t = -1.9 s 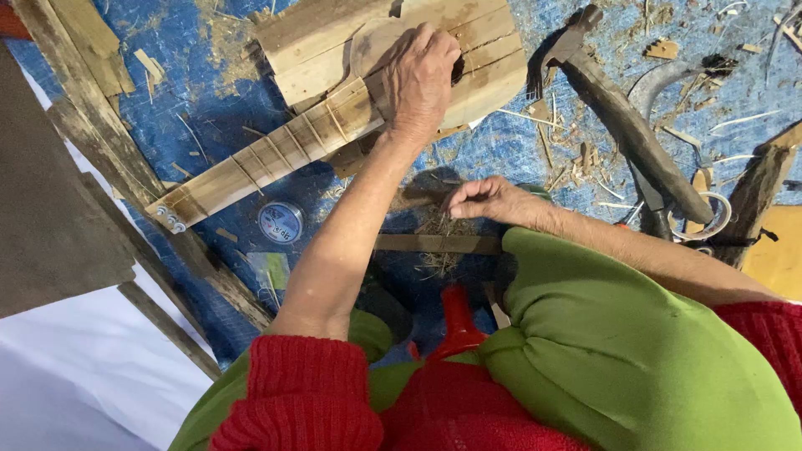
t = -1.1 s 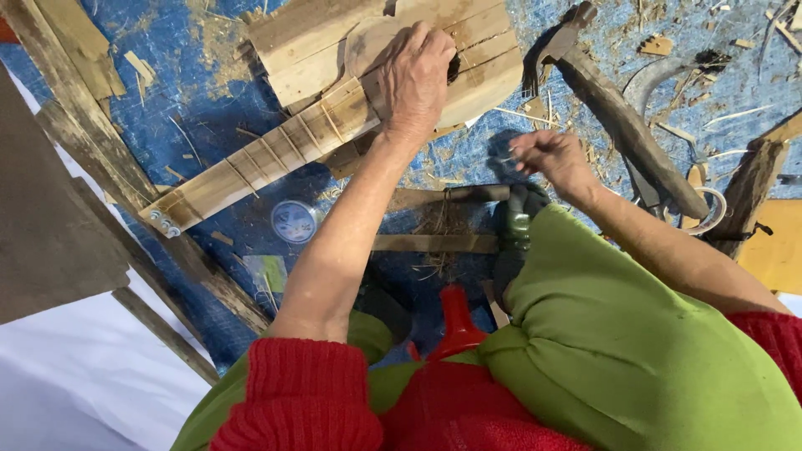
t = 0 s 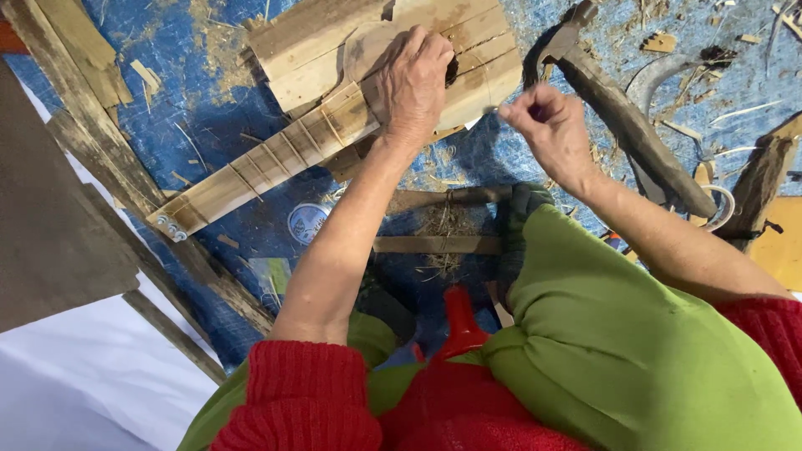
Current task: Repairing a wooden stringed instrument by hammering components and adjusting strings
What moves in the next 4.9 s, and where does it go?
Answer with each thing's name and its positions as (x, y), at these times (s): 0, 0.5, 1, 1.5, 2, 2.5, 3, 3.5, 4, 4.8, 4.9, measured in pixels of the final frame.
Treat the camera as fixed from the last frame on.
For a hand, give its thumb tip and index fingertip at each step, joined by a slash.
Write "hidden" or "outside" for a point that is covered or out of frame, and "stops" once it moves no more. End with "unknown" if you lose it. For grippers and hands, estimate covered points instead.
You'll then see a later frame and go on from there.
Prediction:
left hand: (450, 48)/(442, 55) (446, 53)/(442, 55) (448, 49)/(439, 52) (450, 52)/outside (456, 54)/outside (441, 52)/(433, 36) (453, 56)/(453, 52) stops
right hand: (503, 108)/(515, 119) (480, 63)/(489, 63) (497, 35)/(506, 43) (495, 31)/(500, 43) (498, 30)/(501, 42) (494, 30)/(498, 43) (495, 28)/(501, 38) (540, 124)/(549, 139) (607, 148)/(629, 117) (568, 260)/(569, 242) (605, 270)/(607, 265)

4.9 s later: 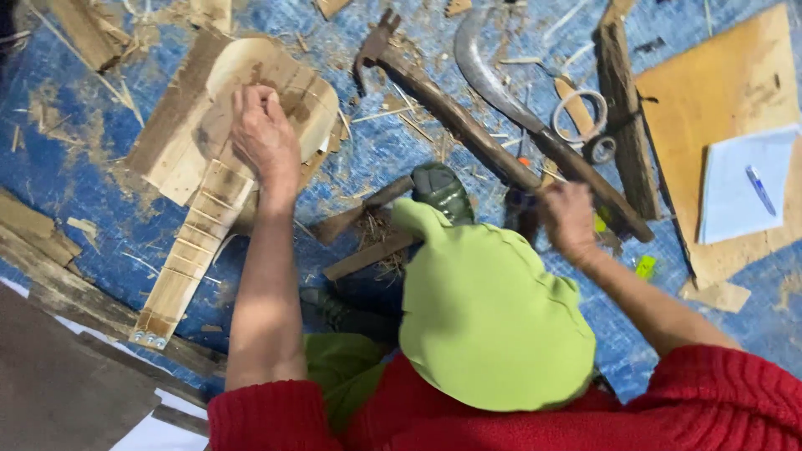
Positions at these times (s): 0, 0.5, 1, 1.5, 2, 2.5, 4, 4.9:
claw hammer with wooden handle: (439, 104) (439, 104) (436, 105) (419, 116) stops
left hand: (271, 99)/(270, 98) (263, 95)/(269, 96) (264, 98)/(268, 97) (264, 94)/(268, 96) (267, 97)/(266, 96) (280, 91)/(281, 93) (334, 64)/(309, 41) (235, 123)/(231, 119)
right hand: (539, 204)/(538, 200) (585, 192)/(601, 178) (508, 185)/(525, 162) (480, 204)/(492, 197) (511, 188)/(526, 170) (526, 168)/(542, 144) (318, 72)/(307, 79) (299, 83)/(293, 89)

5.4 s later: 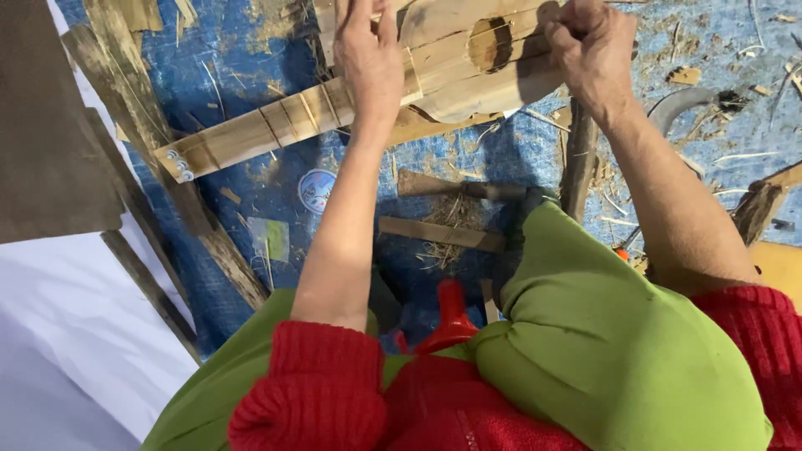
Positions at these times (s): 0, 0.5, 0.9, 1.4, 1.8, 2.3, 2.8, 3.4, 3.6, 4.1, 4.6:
left hand: (386, 7)/outside (419, 47)/(410, 38) (500, 40)/(497, 37) (495, 34)/(495, 42) (497, 39)/(499, 33) (501, 38)/(504, 20) (504, 36)/(507, 18) (485, 55)/(492, 30) (463, 71)/(473, 44) (404, 110)/(384, 81) (411, 121)/(377, 83)
right hand: (554, 23)/(558, 43) (558, 11)/(570, 38) (554, 21)/(562, 33) (543, 26)/(561, 44) (531, 31)/(545, 27) (535, 35)/(541, 34) (523, 34)/(530, 31) (548, 36)/(552, 35) (548, 25)/(561, 28) (551, 19)/(552, 15) (546, 24)/(559, 30)

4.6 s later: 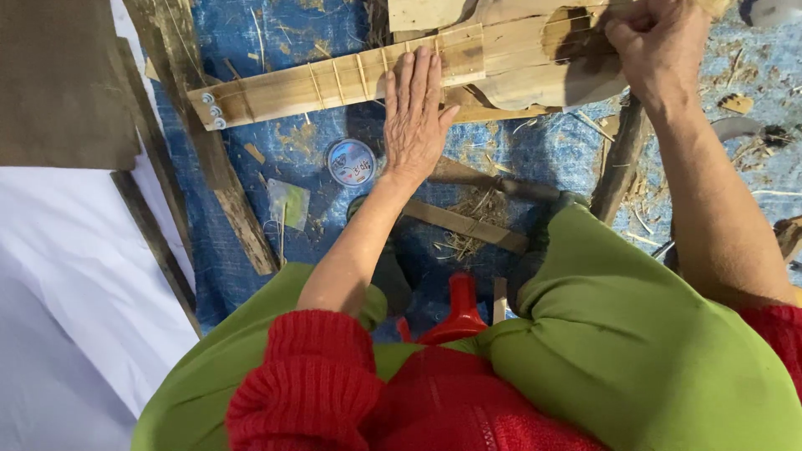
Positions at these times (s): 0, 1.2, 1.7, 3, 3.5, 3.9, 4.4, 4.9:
left hand: (459, 105)/(436, 58) (579, 38)/(580, 29) (588, 30)/(578, 45) (563, 37)/(557, 46) (555, 41)/(550, 47) (554, 38)/(550, 45) (551, 41)/(546, 51) (551, 39)/(546, 49)

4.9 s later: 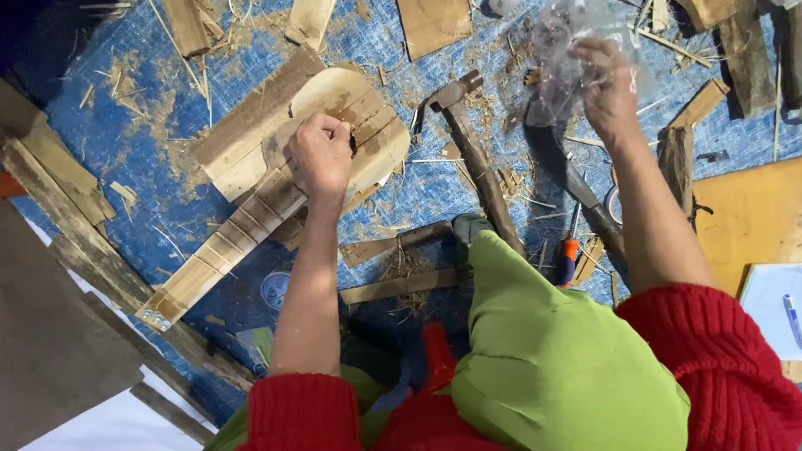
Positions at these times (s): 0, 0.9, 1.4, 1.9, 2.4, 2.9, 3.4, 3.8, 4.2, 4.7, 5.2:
clear plastic bag of screws: (586, 56) (599, 69) (598, 81) (604, 84) (554, 108) (536, 125) (538, 126) (531, 134) (536, 136) (535, 134) (534, 130)
right hand: (583, 57)/(570, 58) (587, 38)/(598, 33) (589, 53)/(595, 41) (615, 43)/(595, 37) (545, 96)/(546, 82) (514, 125)/(514, 119) (510, 119)/(531, 101) (499, 128)/(509, 122) (516, 128)/(529, 120) (509, 118)/(519, 110) (515, 108)/(524, 104)

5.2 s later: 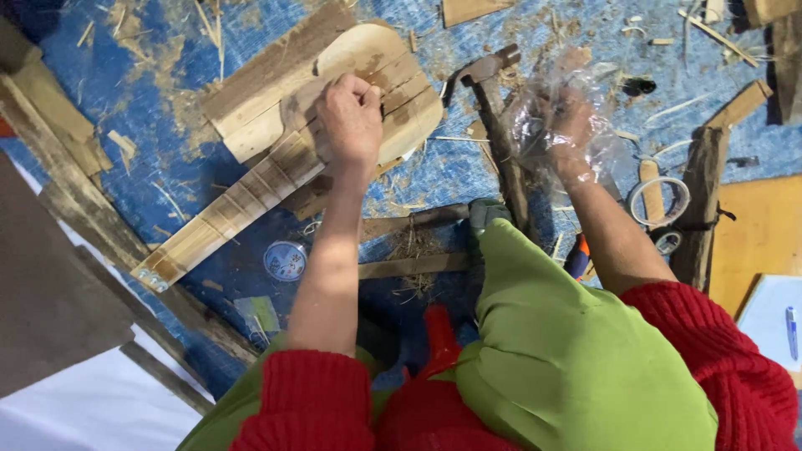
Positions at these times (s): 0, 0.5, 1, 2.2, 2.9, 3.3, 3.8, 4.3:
clear plastic bag of screws: (560, 123) (560, 123) (559, 128) (565, 135) (565, 133) (563, 138) (546, 137) (546, 137)
right hand: (544, 98)/(553, 95) (567, 88)/(566, 84) (558, 91)/(546, 86) (554, 105)/(556, 92) (555, 145)/(568, 101) (568, 186)/(569, 194) (592, 80)/(594, 78) (401, 80)/(393, 78)

